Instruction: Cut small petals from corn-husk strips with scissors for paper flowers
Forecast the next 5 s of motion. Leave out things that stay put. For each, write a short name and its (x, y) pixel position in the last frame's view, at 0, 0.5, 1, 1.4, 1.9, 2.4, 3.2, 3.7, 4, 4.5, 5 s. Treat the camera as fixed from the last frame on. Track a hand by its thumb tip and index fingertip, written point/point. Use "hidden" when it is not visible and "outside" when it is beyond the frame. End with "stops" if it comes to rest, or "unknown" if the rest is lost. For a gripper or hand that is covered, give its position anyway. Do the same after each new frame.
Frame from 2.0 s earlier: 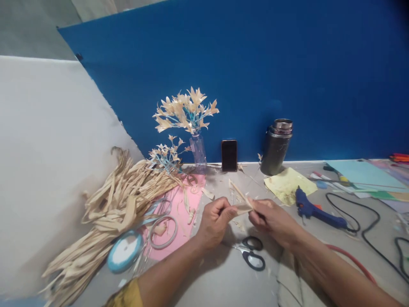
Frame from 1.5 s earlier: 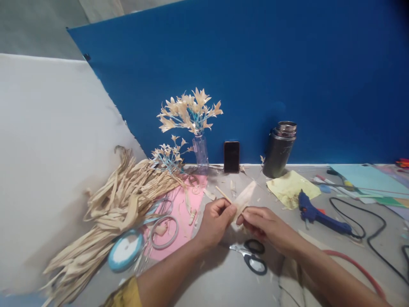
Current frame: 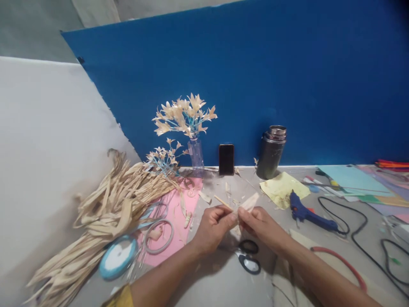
corn-husk strip: (244, 207) (240, 219) (243, 209) (241, 223) (230, 242) (231, 227) (228, 200) (226, 202) (213, 188) (239, 217) (219, 192)
thin wooden stick: (227, 206) (234, 209) (261, 198) (251, 204) (246, 204) (250, 202) (247, 209) (245, 209) (239, 215) (191, 254) (191, 254)
left hand: (237, 215)/(238, 224) (237, 217)/(236, 226) (233, 210)/(224, 223) (243, 223)/(238, 226) (242, 222)/(237, 227) (228, 212)/(221, 217) (238, 212)/(233, 221) (228, 204)/(228, 208) (216, 196)/(214, 198) (233, 224)/(230, 224) (210, 199)/(206, 199)
right hand: (238, 209)/(243, 235) (242, 205)/(255, 235) (259, 189)/(255, 202) (243, 213)/(253, 222) (242, 217)/(251, 225) (244, 212)/(253, 221) (234, 219)/(244, 225) (235, 215)/(241, 222) (232, 215)/(230, 224) (247, 198)/(243, 202) (260, 265)/(252, 253)

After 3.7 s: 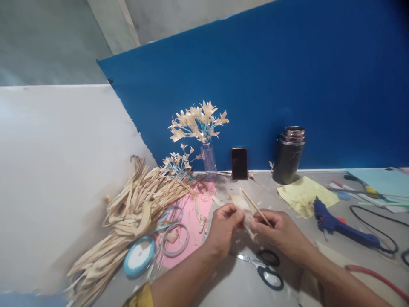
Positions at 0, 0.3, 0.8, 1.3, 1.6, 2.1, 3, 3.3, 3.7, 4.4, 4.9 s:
corn-husk strip: (241, 207) (227, 192) (256, 223) (233, 196) (218, 194) (219, 199) (220, 212) (226, 223) (228, 226) (233, 205) (233, 208)
thin wooden stick: (262, 215) (255, 222) (207, 259) stops
black-handled scissors: (259, 264) (259, 264) (259, 264) (257, 264) (259, 231) (257, 228) (259, 227) (257, 234) (259, 234) (255, 221) (257, 221)
left hand: (244, 209)/(243, 214) (230, 200)/(229, 203) (249, 231)/(246, 230) (224, 203)/(221, 203) (206, 199)/(205, 198) (205, 201)/(206, 202) (210, 208)/(209, 209) (217, 217)/(217, 218) (220, 218)/(218, 219) (229, 209)/(226, 210) (224, 205)/(227, 206)
right hand: (251, 221)/(258, 228) (249, 221)/(246, 230) (264, 203)/(260, 208) (282, 278)/(272, 264) (276, 247)/(269, 246) (268, 254)/(263, 247) (274, 252)/(269, 247) (272, 257)/(270, 251) (264, 246)/(270, 250) (263, 241)/(261, 238) (258, 236)/(265, 238)

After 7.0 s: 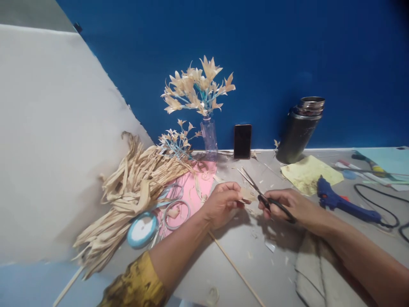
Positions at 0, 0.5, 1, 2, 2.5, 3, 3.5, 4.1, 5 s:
corn-husk strip: (246, 196) (243, 200) (244, 197) (244, 188) (237, 183) (238, 183) (239, 182) (244, 189) (237, 188)
black-handled scissors: (261, 196) (265, 210) (264, 199) (262, 190) (251, 202) (252, 202) (253, 202) (258, 195) (254, 206)
left hand: (245, 198)/(240, 197) (240, 202)/(238, 198) (244, 198)/(238, 195) (244, 188)/(239, 189) (239, 184)/(234, 188) (239, 185)/(234, 188) (239, 185)/(233, 189) (245, 190)/(237, 190) (238, 192)/(232, 192)
right hand: (262, 208)/(264, 215) (270, 224)/(276, 231) (264, 213)/(271, 217) (260, 190)/(257, 207) (246, 214)/(262, 224) (245, 213)/(263, 225) (247, 213)/(265, 225) (250, 205)/(258, 215) (249, 218)/(263, 231)

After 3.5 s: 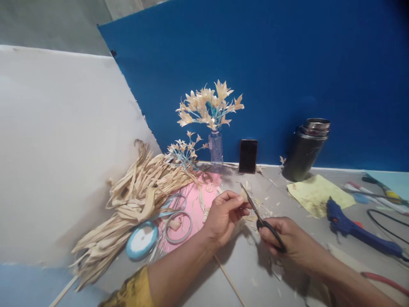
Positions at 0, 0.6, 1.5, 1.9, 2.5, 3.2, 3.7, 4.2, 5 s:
corn-husk strip: (245, 197) (250, 204) (244, 203) (243, 205) (243, 205) (244, 206) (244, 206) (244, 206) (260, 216)
black-handled scissors: (259, 219) (265, 213) (260, 224) (260, 225) (260, 225) (260, 225) (261, 226) (261, 226) (279, 204)
left hand: (246, 200)/(239, 203) (252, 205)/(243, 205) (245, 207)/(238, 206) (246, 211)/(239, 209) (243, 211)/(239, 209) (246, 209)/(239, 207) (245, 212)/(239, 210) (245, 213)/(240, 210) (266, 222)/(254, 220)
right hand: (254, 230)/(272, 246) (257, 222)/(264, 234) (255, 236)/(271, 252) (257, 240)/(275, 256) (255, 239)/(276, 257) (254, 237)/(276, 250) (258, 238)/(276, 255) (257, 239)/(276, 251) (262, 220)/(267, 215)

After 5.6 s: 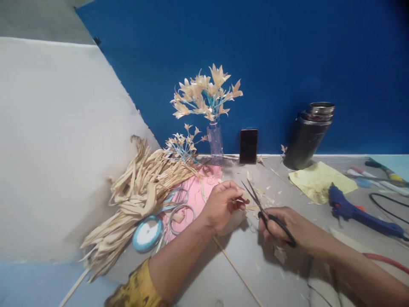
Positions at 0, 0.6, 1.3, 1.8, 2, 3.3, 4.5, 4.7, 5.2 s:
corn-husk strip: (246, 198) (242, 196) (264, 211) (247, 192) (247, 192) (248, 191) (247, 192) stops
black-handled scissors: (263, 212) (261, 216) (283, 194) (261, 207) (261, 210) stops
left hand: (245, 194)/(239, 194) (243, 192)/(237, 194) (267, 219)/(259, 214) (249, 196)/(242, 196) (249, 196)/(242, 196) (253, 196)/(244, 198) (251, 194)/(243, 198) (250, 194)/(242, 197) (248, 197)/(241, 198)
right hand: (258, 226)/(265, 237) (256, 230)/(276, 242) (265, 207)/(270, 204) (257, 220)/(269, 236) (257, 223)/(273, 235) (255, 221)/(273, 236) (251, 221)/(267, 235) (252, 220)/(267, 236) (255, 223)/(272, 239)

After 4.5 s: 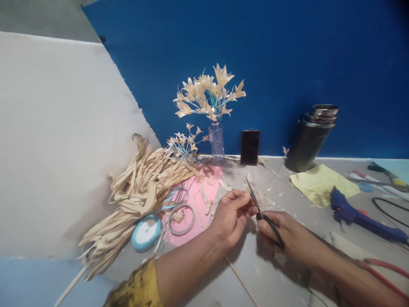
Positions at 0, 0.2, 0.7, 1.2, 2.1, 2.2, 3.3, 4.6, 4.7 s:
corn-husk strip: (249, 193) (248, 191) (246, 191) (265, 211) (269, 213) (270, 208) (257, 198) (248, 192) (248, 191)
black-handled scissors: (260, 212) (261, 213) (261, 213) (286, 192) (291, 195) (295, 192) (268, 203) (264, 213) (264, 213)
left hand: (253, 195)/(245, 200) (252, 196)/(244, 198) (249, 198)/(243, 199) (268, 215)/(259, 215) (272, 217)/(265, 217) (270, 216)/(266, 212) (260, 198)/(250, 196) (252, 194)/(242, 188) (252, 194)/(242, 188)
right hand: (252, 223)/(268, 238) (253, 222)/(268, 238) (256, 225)/(274, 242) (268, 206)/(270, 201) (271, 208)/(274, 205) (273, 203)/(276, 202) (260, 214)/(264, 229) (256, 225)/(276, 237) (255, 225)/(276, 238)

